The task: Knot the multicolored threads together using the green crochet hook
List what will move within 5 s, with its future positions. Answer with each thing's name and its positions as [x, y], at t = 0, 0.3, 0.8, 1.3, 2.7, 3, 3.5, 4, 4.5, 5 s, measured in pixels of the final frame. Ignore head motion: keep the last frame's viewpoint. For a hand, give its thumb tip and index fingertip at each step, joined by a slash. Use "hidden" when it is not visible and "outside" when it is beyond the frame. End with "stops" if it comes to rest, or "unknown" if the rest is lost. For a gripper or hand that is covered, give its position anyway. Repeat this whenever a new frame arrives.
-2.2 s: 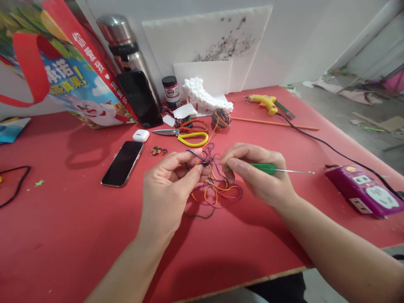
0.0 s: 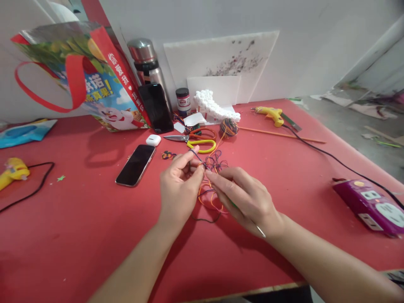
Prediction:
green crochet hook: [232, 203] [237, 201] [231, 195] [237, 188] [264, 167] [260, 175] [262, 166] [252, 165] [252, 167] [249, 166]
multicolored threads with knotted piece: [207, 176] [208, 174] [206, 174] [208, 173] [219, 186] [218, 186] [221, 189] [219, 185] [216, 181] [215, 176]
left hand: [205, 165]/[203, 148] [206, 164]/[201, 147] [205, 166]/[199, 141] [206, 165]/[199, 141] [213, 181]/[228, 160] [208, 182]/[230, 165] [222, 187]/[232, 162] [224, 182]/[222, 151] [221, 176]/[216, 147] [220, 172]/[209, 146]
right hand: [220, 188]/[206, 174] [222, 186]/[206, 174] [218, 186]/[207, 173] [221, 180]/[211, 175] [237, 176]/[233, 178] [236, 180]/[232, 185] [241, 175]/[244, 178] [241, 166]/[243, 172] [243, 166]/[232, 169] [237, 162]/[229, 166]

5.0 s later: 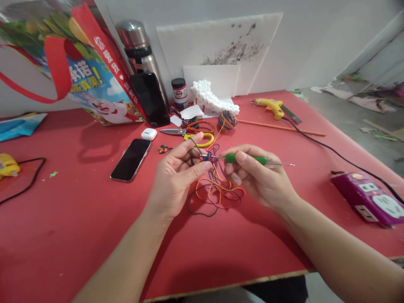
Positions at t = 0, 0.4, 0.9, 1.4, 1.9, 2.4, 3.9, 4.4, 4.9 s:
green crochet hook: [247, 159] [243, 174] [246, 168] [246, 166] [244, 167] [245, 164] [241, 181] [236, 178] [236, 175]
left hand: [216, 166]/[205, 139] [221, 170]/[194, 129] [215, 165]/[194, 132] [215, 165]/[208, 134] [214, 163]/[201, 136] [210, 162]/[198, 136] [213, 164]/[195, 128] [212, 163]/[195, 124] [210, 162]/[194, 129]
right hand: [234, 155]/[226, 160] [220, 174]/[215, 170] [225, 163]/[219, 162] [223, 165]/[218, 161] [223, 165]/[217, 162] [226, 159]/[221, 158] [228, 177]/[214, 171] [223, 178]/[213, 166] [224, 173]/[215, 162]

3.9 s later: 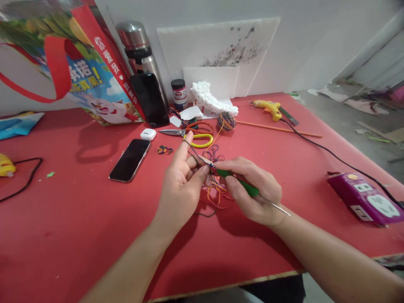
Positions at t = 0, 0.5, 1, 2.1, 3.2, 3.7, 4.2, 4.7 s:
green crochet hook: [240, 181] [236, 178] [235, 176] [238, 172] [237, 180] [239, 178] [251, 173] [265, 167]
left hand: [212, 164]/[195, 129] [212, 163]/[195, 124] [210, 163]/[194, 130] [218, 162]/[208, 136] [221, 164]/[196, 129] [214, 163]/[193, 125] [208, 160]/[195, 123] [206, 161]/[206, 131]
right hand: [227, 177]/[214, 171] [222, 178]/[213, 166] [223, 173]/[215, 162] [226, 173]/[219, 159] [224, 183]/[217, 165] [227, 180]/[215, 165] [233, 171]/[219, 164] [241, 169]/[233, 165]

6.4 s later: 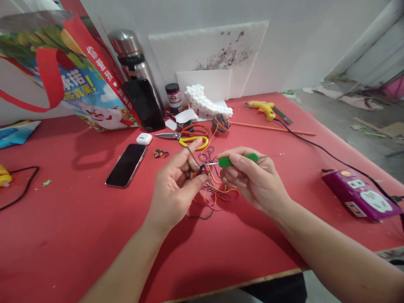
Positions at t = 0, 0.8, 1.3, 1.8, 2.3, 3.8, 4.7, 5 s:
green crochet hook: [239, 160] [244, 173] [247, 176] [255, 162] [251, 165] [240, 162] [240, 180] [240, 185]
multicolored threads with knotted piece: [206, 176] [207, 176] [211, 177] [216, 171] [213, 175] [207, 170] [205, 172] [208, 175]
left hand: [212, 173]/[206, 141] [217, 176]/[201, 136] [222, 180]/[207, 138] [179, 149]/[191, 165] [211, 173]/[208, 171] [205, 166]/[208, 164] [210, 165]/[207, 158] [218, 169]/[211, 160]
right hand: [228, 155]/[223, 159] [219, 169]/[223, 167] [217, 173]/[217, 169] [226, 158]/[226, 155] [221, 164]/[220, 162] [214, 161]/[213, 160] [214, 173]/[208, 172] [223, 177]/[210, 170]

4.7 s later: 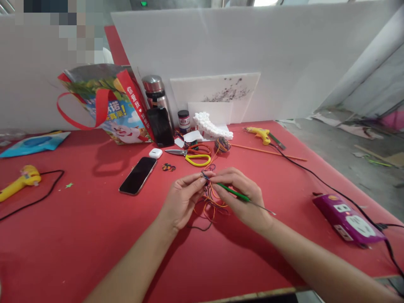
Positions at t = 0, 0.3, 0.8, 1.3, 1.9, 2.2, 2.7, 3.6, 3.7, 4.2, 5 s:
green crochet hook: [235, 193] [235, 197] [236, 186] [240, 182] [244, 197] [238, 200] [249, 186] [255, 188] [254, 188] [254, 193] [253, 186]
multicolored threads with knotted piece: [208, 184] [209, 187] [207, 185] [212, 187] [214, 187] [214, 187] [221, 201] [220, 204] [220, 203] [217, 198] [217, 195]
left hand: [212, 179]/[210, 173] [217, 182]/[213, 175] [214, 184]/[210, 173] [220, 188]/[220, 181] [224, 188]/[212, 169] [226, 188]/[216, 171] [227, 208]/[229, 187] [223, 209]/[228, 194] [222, 207]/[226, 191] [218, 197]/[221, 189] [221, 196]/[220, 178]
right hand: [214, 185]/[209, 184] [222, 190]/[211, 183] [224, 184]/[218, 179] [229, 179]/[224, 180] [224, 188]/[218, 186] [219, 193]/[218, 184] [237, 187]/[235, 194] [235, 189]/[238, 198] [234, 189]/[237, 198] [229, 189]/[232, 200] [231, 183]/[232, 191]

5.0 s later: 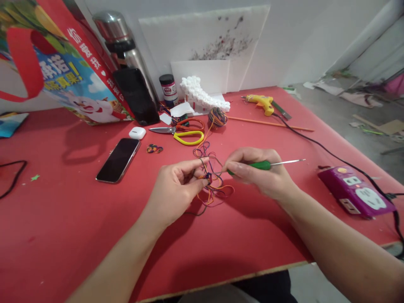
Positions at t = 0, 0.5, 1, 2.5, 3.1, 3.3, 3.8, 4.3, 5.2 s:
green crochet hook: [254, 167] [254, 170] [249, 181] [228, 200] [252, 185] [255, 182] [253, 167] [255, 185] [262, 184]
multicolored threads with knotted piece: [210, 180] [209, 184] [209, 183] [203, 175] [204, 177] stops
left hand: [214, 180]/[212, 159] [211, 183]/[214, 164] [207, 181]/[211, 165] [199, 168]/[211, 149] [201, 169]/[218, 154] [202, 172]/[222, 160] [204, 173]/[221, 156] [203, 168]/[220, 163] [205, 170]/[206, 148]
right hand: [226, 164]/[228, 174] [225, 170]/[229, 180] [221, 175]/[223, 186] [209, 185]/[202, 181] [223, 174]/[222, 183] [224, 173]/[225, 184] [227, 163]/[230, 172] [225, 173]/[227, 183] [228, 174]/[227, 181]

